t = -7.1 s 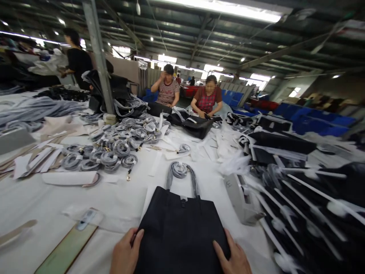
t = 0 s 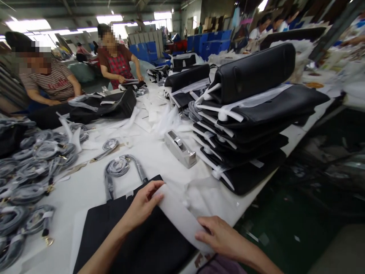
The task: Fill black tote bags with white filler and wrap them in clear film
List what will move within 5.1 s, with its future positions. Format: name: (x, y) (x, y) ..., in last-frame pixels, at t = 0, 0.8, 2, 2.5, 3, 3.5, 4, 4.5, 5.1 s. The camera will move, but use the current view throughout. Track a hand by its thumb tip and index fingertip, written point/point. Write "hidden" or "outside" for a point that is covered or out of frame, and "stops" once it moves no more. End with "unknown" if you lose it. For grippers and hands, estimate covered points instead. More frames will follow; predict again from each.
black tote bag: (131, 240) (147, 224) (137, 220) (141, 209) (141, 208) (130, 217) (123, 237) (131, 236) (133, 233)
white foam filler strip: (181, 217) (182, 193) (176, 201) (165, 183) (162, 184) hidden hidden hidden hidden
left hand: (163, 195)/(165, 184) (164, 202)/(161, 210) (170, 200)/(175, 198) (156, 189)/(160, 174) (157, 190)/(157, 178) (160, 182)/(160, 173) (134, 197)/(127, 183) (89, 235)/(76, 229) (87, 236)/(90, 227)
right hand: (198, 231)/(204, 237) (187, 208)/(196, 212) (173, 184)/(171, 184) (164, 182)/(162, 191) (163, 185)/(161, 196) (162, 198)/(158, 184) (153, 203)/(154, 188) (160, 198)/(157, 193) (157, 197)/(155, 188)

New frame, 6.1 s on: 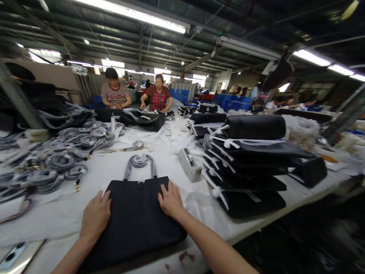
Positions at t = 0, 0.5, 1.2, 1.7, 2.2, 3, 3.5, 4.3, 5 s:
black tote bag: (137, 222) (140, 216) (136, 207) (136, 208) (133, 207) (135, 211) stops
clear film strip: (57, 228) (57, 228) (61, 227) (76, 210) (106, 205) (144, 199) (139, 203) (134, 211) (134, 211)
left hand: (109, 202)/(108, 193) (123, 209)/(114, 195) (71, 223)/(71, 223) (95, 199)/(95, 201) unknown
right hand: (159, 195)/(163, 185) (159, 192)/(161, 182) (153, 200)/(144, 199) (147, 201)/(144, 190) (115, 217)/(113, 202) (120, 214)/(111, 205) (121, 223)/(118, 209) (153, 220)/(152, 202) (165, 209)/(159, 204)

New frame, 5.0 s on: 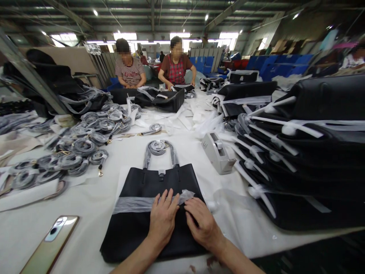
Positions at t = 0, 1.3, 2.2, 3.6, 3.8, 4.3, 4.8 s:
left hand: (175, 206)/(180, 195) (179, 209)/(175, 191) (178, 209)/(174, 190) (180, 212)/(182, 196) (178, 213)/(184, 197) (179, 214)/(188, 201) (179, 214)/(189, 202)
right hand: (190, 213)/(183, 206) (193, 200)/(191, 203) (193, 190)/(194, 196) (176, 217)/(174, 199) (184, 214)/(182, 197) (230, 203)/(225, 210) (227, 186)/(221, 192)

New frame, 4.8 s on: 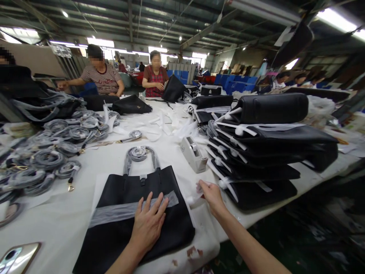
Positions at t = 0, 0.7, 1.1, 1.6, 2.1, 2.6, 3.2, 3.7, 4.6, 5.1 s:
left hand: (161, 213)/(170, 199) (172, 211)/(174, 194) (175, 212)/(176, 200) (176, 212)/(176, 201) (176, 212)/(177, 201) (176, 217)/(179, 205) (158, 209)/(166, 202) (169, 218)/(171, 200) (169, 215)/(170, 199) (128, 193)/(139, 194)
right hand: (201, 179)/(197, 186) (176, 188)/(166, 185) (148, 186)/(155, 198) (159, 175)/(163, 186) (166, 171)/(170, 180) (165, 171)/(169, 181) (166, 175)/(167, 186) (168, 169)/(169, 179) (158, 181)/(161, 192) (146, 194)/(150, 203)

